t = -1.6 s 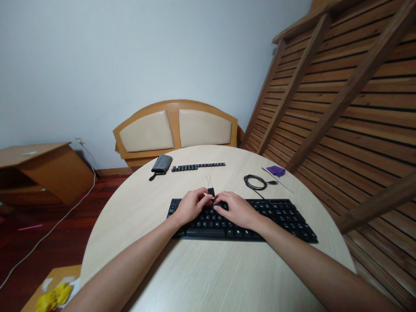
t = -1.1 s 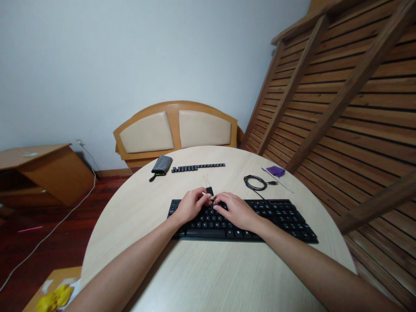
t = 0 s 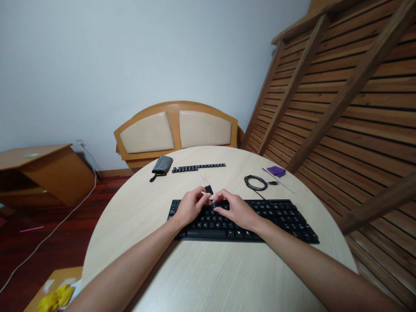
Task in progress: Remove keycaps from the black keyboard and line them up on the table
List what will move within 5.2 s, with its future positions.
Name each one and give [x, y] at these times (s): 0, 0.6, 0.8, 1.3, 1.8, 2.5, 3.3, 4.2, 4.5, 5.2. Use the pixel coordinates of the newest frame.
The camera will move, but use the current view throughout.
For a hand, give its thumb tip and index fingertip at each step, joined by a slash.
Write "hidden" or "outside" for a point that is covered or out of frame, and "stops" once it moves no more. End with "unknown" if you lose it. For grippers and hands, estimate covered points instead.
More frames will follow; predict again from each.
black keycap: hidden [213, 205] [213, 204] [217, 196] [207, 175] [199, 167] stops
right hand: [216, 208]/[215, 202] [214, 208]/[213, 204] [214, 209]/[210, 203] [218, 198]/[217, 195] [210, 177]/[208, 176] [203, 169]/[202, 168] [200, 169]/[200, 166] [225, 204]/[220, 198] [223, 219]/[217, 202] [216, 216]/[213, 207]

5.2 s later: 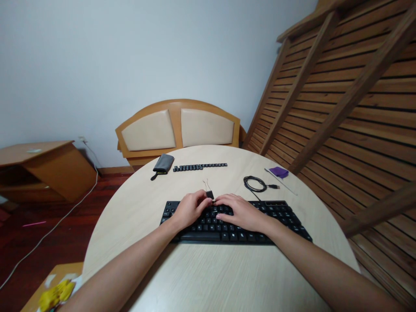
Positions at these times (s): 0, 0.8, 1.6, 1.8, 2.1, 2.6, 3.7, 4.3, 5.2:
black keycap: hidden hidden hidden hidden hidden hidden [213, 207] [214, 207] [220, 183]
right hand: [217, 217]/[214, 207] [215, 211]/[214, 207] [215, 213]/[216, 208] [216, 212]/[214, 207] [216, 213]/[215, 202] [215, 212]/[215, 207] [215, 211]/[211, 207] [214, 211]/[212, 207] [220, 184]/[218, 181]

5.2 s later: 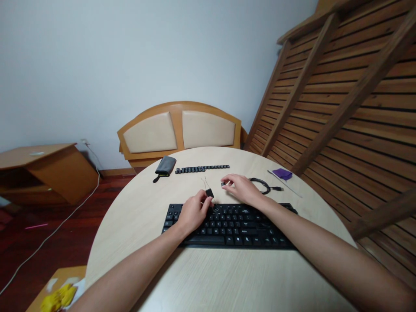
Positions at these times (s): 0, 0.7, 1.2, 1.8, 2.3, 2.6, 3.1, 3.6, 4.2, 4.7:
black wire keycap puller: [209, 193] [210, 195] [210, 195] [210, 195] [210, 195] [210, 195] [211, 196] [211, 195] [216, 201] [217, 202]
black keycap: [224, 185] [207, 169] stops
left hand: [212, 198]/[211, 202] [212, 199]/[210, 204] [212, 199]/[210, 204] [212, 199]/[210, 205] [212, 199]/[211, 204] [213, 199]/[211, 205] [214, 200]/[212, 207] [214, 198]/[212, 205] [218, 204]/[215, 210] [219, 206]/[216, 211]
right hand: [223, 187]/[221, 183] [210, 172]/[209, 170] [208, 171]/[207, 169] [208, 170]/[207, 168] [210, 176]/[209, 168] [221, 191]/[221, 186] [228, 221]/[220, 205] [223, 221]/[217, 207] [223, 221]/[221, 213] [220, 217]/[220, 213]

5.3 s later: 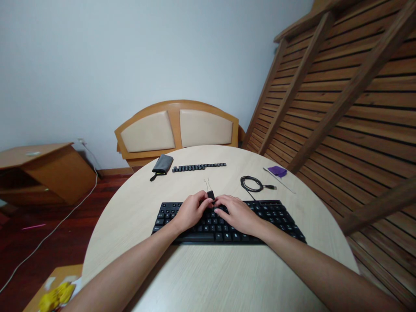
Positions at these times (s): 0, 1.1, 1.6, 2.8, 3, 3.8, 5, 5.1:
black keycap: hidden hidden [214, 206] [211, 202] [217, 198] [215, 172] [208, 166] [208, 166]
right hand: [215, 210]/[214, 209] [215, 207]/[213, 207] [216, 210]/[213, 204] [214, 204]/[212, 204] [217, 199]/[215, 198] [216, 173]/[214, 171] [210, 167]/[207, 166] [210, 167]/[207, 164]

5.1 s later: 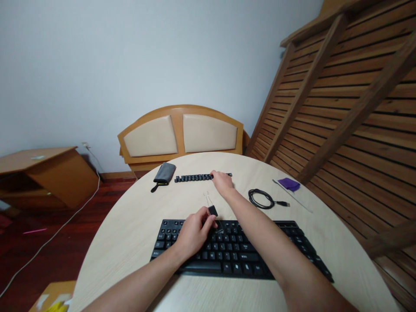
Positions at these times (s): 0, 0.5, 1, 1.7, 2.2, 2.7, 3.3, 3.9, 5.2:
left hand: [215, 215]/[214, 223] [215, 215]/[213, 223] [217, 216]/[215, 225] [217, 211]/[215, 218] [219, 207]/[218, 215] [221, 210]/[220, 217] [220, 211]/[218, 219] [222, 214]/[220, 222] [221, 218]/[217, 225]
right hand: [214, 178]/[211, 174] [224, 208]/[220, 191] [230, 218]/[227, 222] [227, 213]/[223, 216] [226, 212]/[222, 216] [227, 215]/[223, 219] [231, 219]/[224, 219] stops

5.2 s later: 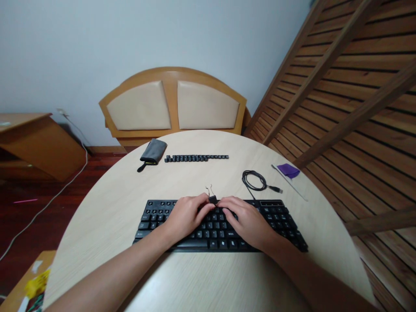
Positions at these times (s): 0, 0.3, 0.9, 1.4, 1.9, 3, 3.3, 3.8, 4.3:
black wire keycap puller: [213, 199] [213, 199] [211, 194] [200, 181] [194, 173] [193, 173] [194, 174] [195, 176] [196, 177]
black keycap: hidden hidden [216, 208] [207, 194] [203, 186] [202, 184] [201, 185] [211, 171] [213, 160]
left hand: [214, 205]/[208, 212] [213, 205]/[209, 210] [214, 200]/[210, 208] [206, 184]/[201, 190] [196, 177]/[194, 183] [198, 178]/[195, 183] [198, 180]/[195, 184] stops
right hand: [225, 209]/[215, 207] [224, 209]/[215, 208] [219, 212]/[217, 209] [212, 198]/[207, 199] [203, 192]/[198, 181] [202, 188]/[202, 182] [202, 188]/[199, 185] [209, 174]/[208, 170] [215, 162]/[212, 160]

